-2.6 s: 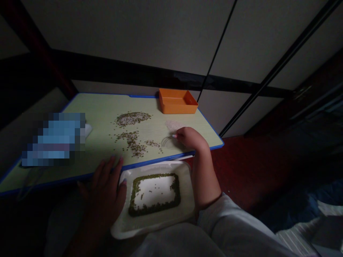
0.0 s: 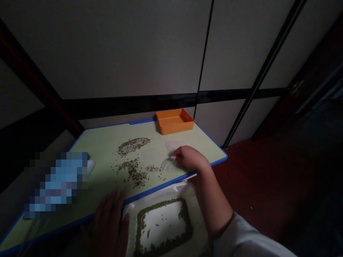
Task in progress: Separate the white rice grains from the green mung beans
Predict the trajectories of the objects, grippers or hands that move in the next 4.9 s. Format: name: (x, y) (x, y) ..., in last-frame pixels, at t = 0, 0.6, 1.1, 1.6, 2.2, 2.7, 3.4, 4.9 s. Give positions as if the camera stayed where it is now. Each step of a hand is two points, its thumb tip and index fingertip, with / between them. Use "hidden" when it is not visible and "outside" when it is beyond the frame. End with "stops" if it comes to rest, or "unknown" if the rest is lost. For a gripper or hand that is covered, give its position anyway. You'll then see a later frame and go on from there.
small pink-handled tweezers: (170, 158) (169, 157) (164, 161) (164, 164) stops
right hand: (173, 158)/(176, 163) (172, 158)/(174, 162) (166, 160)/(168, 164) (166, 164)/(169, 166) (169, 163)/(173, 168) (169, 166)/(173, 170) (168, 166)/(174, 171) (169, 164)/(173, 167)

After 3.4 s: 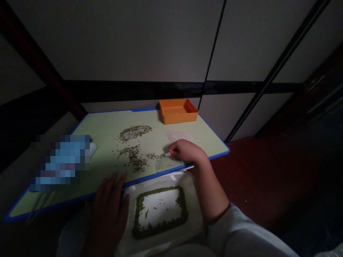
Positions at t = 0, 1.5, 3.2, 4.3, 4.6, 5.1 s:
small pink-handled tweezers: (166, 156) (167, 154) (168, 142) (167, 149) (167, 153) (168, 153)
right hand: (168, 155)/(174, 160) (169, 153)/(173, 156) (170, 143)/(173, 145) (170, 149)/(174, 154) (170, 153)/(175, 158) (171, 153)/(176, 158)

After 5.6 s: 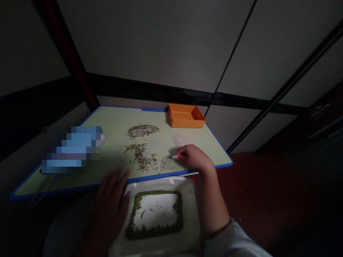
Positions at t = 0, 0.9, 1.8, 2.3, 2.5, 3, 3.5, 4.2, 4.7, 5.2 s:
small pink-handled tweezers: (172, 157) (169, 159) (178, 151) (174, 150) (178, 147) (176, 150) stops
right hand: (175, 157)/(180, 163) (172, 160)/(178, 165) (180, 152)/(183, 158) (177, 150)/(180, 157) (179, 148)/(182, 154) (177, 151)/(182, 159) (180, 153)/(184, 159) (181, 153)/(184, 159) (181, 152)/(185, 159) (179, 150)/(182, 157)

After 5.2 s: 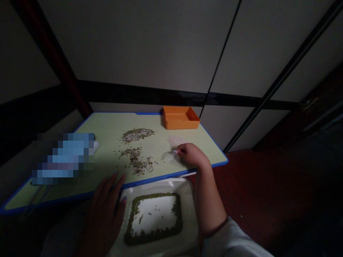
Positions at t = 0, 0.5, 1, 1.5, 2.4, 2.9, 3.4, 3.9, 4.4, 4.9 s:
small pink-handled tweezers: (173, 151) (175, 154) (173, 157) (175, 156) (170, 154) (169, 157) (165, 158) (169, 156) (166, 156) (166, 156)
right hand: (175, 152)/(178, 158) (177, 154)/(182, 161) (175, 158)/(181, 164) (178, 157)/(180, 162) (173, 155)/(175, 159) (172, 158)/(175, 164) (168, 158)/(171, 163) (171, 156)/(175, 160) stops

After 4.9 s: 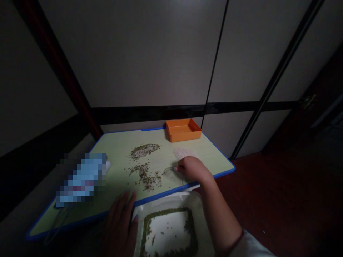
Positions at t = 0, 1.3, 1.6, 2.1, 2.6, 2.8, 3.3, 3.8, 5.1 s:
small pink-handled tweezers: (173, 168) (176, 165) (177, 158) (167, 160) (162, 165) (164, 166) (167, 168) (167, 167) (175, 162)
right hand: (177, 168)/(181, 171) (179, 165)/(182, 170) (180, 159)/(182, 161) (169, 160)/(173, 161) (164, 165)/(167, 167) (166, 166)/(170, 169) (170, 168)/(173, 172) (170, 166)/(174, 170) (177, 163)/(180, 167)

